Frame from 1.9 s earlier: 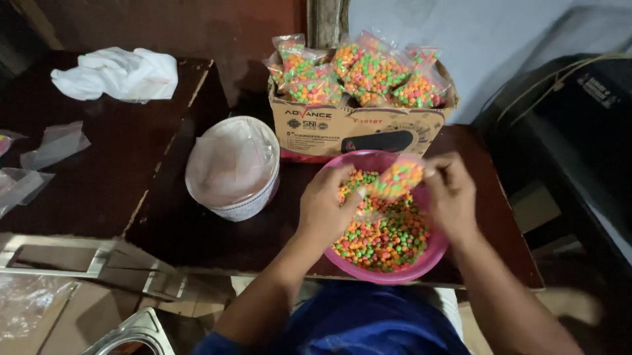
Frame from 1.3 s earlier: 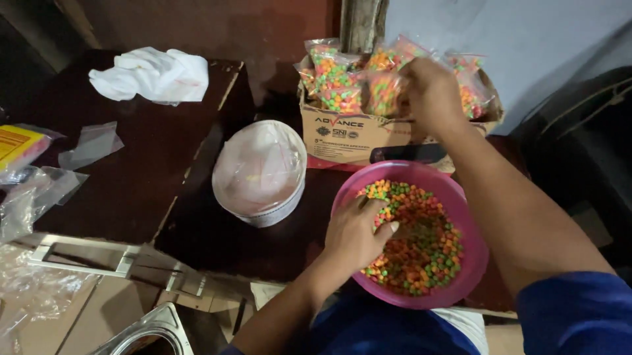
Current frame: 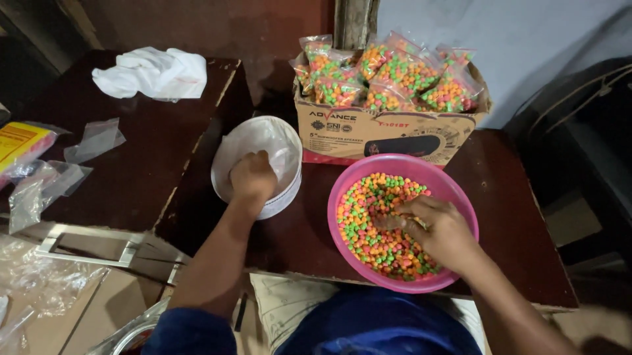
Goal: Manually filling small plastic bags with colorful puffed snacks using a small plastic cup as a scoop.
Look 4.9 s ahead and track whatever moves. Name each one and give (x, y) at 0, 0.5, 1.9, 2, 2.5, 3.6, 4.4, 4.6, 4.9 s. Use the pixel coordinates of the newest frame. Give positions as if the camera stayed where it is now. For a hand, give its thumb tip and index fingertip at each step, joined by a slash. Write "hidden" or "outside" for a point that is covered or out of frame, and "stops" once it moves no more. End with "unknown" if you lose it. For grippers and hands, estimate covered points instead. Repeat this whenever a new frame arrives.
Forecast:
small clear zip bag: hidden hidden (266, 161) (267, 163) (265, 156) (264, 115) (406, 198) (413, 213) (407, 209)
left hand: (268, 172)/(263, 166) (255, 156)/(255, 154) (242, 157)/(245, 151) (247, 153)/(248, 149) (247, 147)/(240, 151) (258, 133)/(255, 131) (399, 189)/(364, 155) (415, 233)/(427, 184) (420, 237)/(416, 184)
right hand: (398, 220)/(396, 212) (401, 222)/(395, 215) (390, 85)/(402, 99) (394, 87)/(395, 82) (398, 130)/(395, 120) (386, 221)/(379, 214) (416, 199)/(418, 200) (408, 204)/(409, 203) (400, 206)/(409, 217)

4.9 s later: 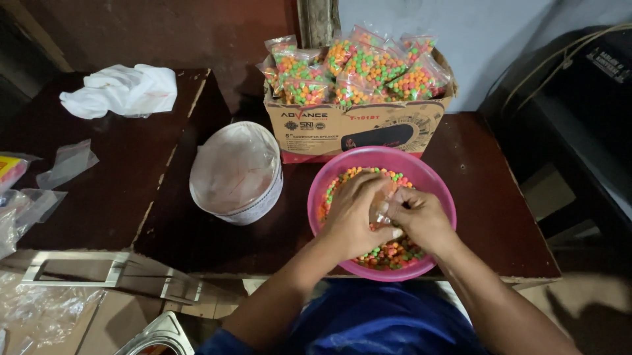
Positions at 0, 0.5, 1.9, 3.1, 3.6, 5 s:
small clear zip bag: (382, 205) (384, 211) (394, 213) (374, 202) (370, 198) (354, 179)
left hand: (397, 232)/(388, 180) (389, 218)/(380, 221) (386, 227)/(389, 178) (374, 223)/(379, 186) (374, 222)/(376, 197) (371, 199)/(355, 176)
right hand: (375, 203)/(385, 212) (382, 202)/(388, 214) (391, 203)/(392, 193) (359, 238)/(372, 224) (359, 232)/(361, 204) (380, 225)/(375, 224)

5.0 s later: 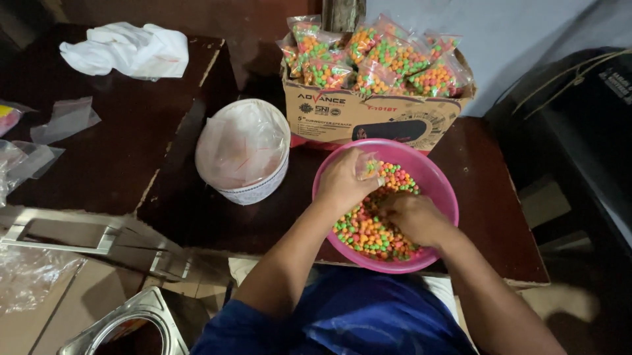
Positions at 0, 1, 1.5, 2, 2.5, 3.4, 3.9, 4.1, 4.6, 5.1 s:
small clear zip bag: (366, 168) (381, 194) (371, 182) (358, 161) (367, 173) (368, 182) (349, 158) (350, 159) (367, 176) (376, 196)
small clear plastic scoop: (377, 206) (388, 186) (391, 173) (373, 215) (389, 191) (396, 171) (371, 208) (375, 214) (395, 185) (384, 186)
left hand: (383, 189)/(367, 165) (381, 200)/(377, 181) (378, 194)/(368, 176) (372, 173)/(360, 153) (374, 187)/(365, 165) (373, 190)/(365, 176) (370, 163)/(357, 150) (371, 166)/(358, 152) (372, 188)/(367, 172) (379, 201)/(372, 185)
right hand: (386, 217)/(380, 215) (396, 194)/(388, 190) (421, 184)/(417, 181) (378, 224)/(369, 221) (414, 190)/(403, 188) (424, 182)/(418, 178) (384, 216)/(374, 216) (386, 211)/(379, 209) (427, 184)/(415, 183) (396, 194)/(386, 193)

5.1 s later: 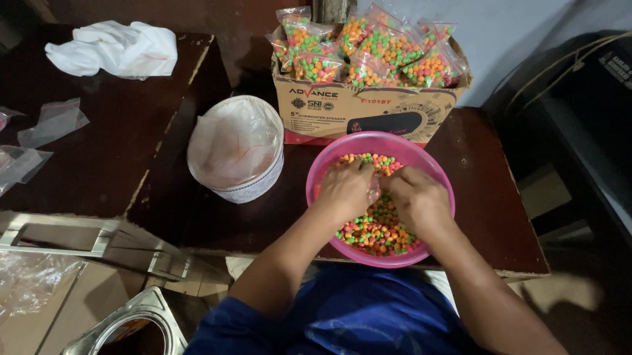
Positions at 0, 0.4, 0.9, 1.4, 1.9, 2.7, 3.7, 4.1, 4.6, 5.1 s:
small clear zip bag: (373, 189) (363, 174) (350, 155) (353, 159) (368, 180) (347, 153) (359, 166) (370, 180) (371, 182) (353, 160)
small clear plastic scoop: (381, 179) (392, 167) (371, 208) (378, 199) (389, 176) (384, 170) (385, 190) (389, 176) (390, 177) (384, 180)
left hand: (377, 194)/(369, 179) (374, 184)/(364, 170) (365, 165)/(353, 147) (368, 173)/(356, 158) (373, 190)/(364, 179) (367, 160)/(353, 142) (373, 182)/(362, 163) (377, 196)/(369, 176) (381, 200)/(373, 171) (369, 171)/(360, 156)
right hand: (393, 187)/(383, 187) (417, 177)/(413, 169) (383, 216)/(377, 213) (397, 191)/(386, 191) (421, 176)/(410, 173) (411, 179)/(406, 173) (414, 181)/(399, 177) (416, 175)/(409, 172) (405, 179)/(396, 182) (406, 192)/(392, 180)

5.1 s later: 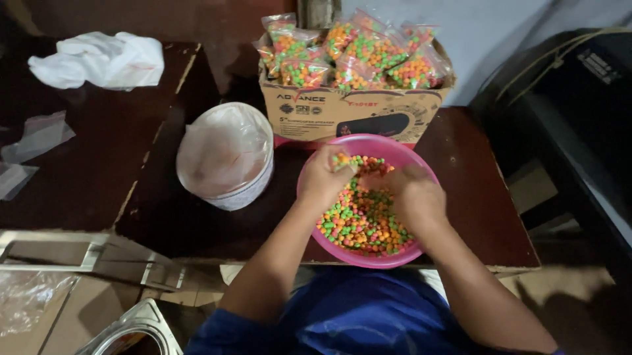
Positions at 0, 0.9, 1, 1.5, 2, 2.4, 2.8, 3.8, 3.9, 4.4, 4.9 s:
small clear zip bag: (342, 163) (356, 174) (359, 181) (358, 172) (366, 186) (369, 189) (368, 184) (371, 183) (371, 181) (371, 190) (375, 191)
small clear plastic scoop: (374, 181) (379, 181) (379, 179) (383, 167) hidden hidden hidden hidden hidden hidden hidden
left hand: (358, 174)/(349, 159) (361, 191)/(355, 170) (365, 190)/(359, 170) (370, 198)/(361, 173) (372, 204)/(373, 168) (372, 192)/(374, 176) (384, 202)/(370, 166) (375, 207)/(370, 183) (379, 206)/(374, 179) (369, 191)/(371, 181) (376, 202)/(377, 181)
right hand: (396, 193)/(382, 181) (408, 178)/(398, 176) (406, 179)/(399, 175) (412, 174)/(404, 168) (377, 190)/(374, 179) (382, 183)/(379, 181) (386, 180)/(383, 179) (378, 188)/(381, 176) (376, 191)/(380, 163) (382, 184)/(380, 173) (378, 190)/(377, 185)

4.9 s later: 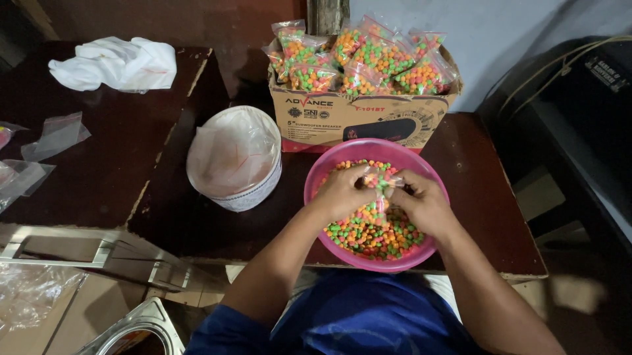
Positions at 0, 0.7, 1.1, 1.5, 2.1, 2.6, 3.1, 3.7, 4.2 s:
small clear zip bag: (380, 192) (375, 193) (374, 187) (375, 185) (375, 195) (378, 199) (374, 209) (374, 195) (373, 196)
left hand: (381, 204)/(382, 182) (380, 199)/(379, 187) (379, 205)/(375, 181) (378, 205)/(378, 182) (368, 194)/(369, 189) (372, 191)/(370, 187) (378, 196)/(376, 194) (369, 188)/(369, 186) (365, 191)/(369, 185)
right hand: (383, 192)/(382, 187) (383, 193)/(383, 197) (385, 188)/(386, 173) (389, 185)/(395, 167) (384, 186)/(382, 181) (379, 196)/(380, 186) (380, 194)/(378, 189) (389, 185)/(388, 181) (384, 190)/(387, 184)

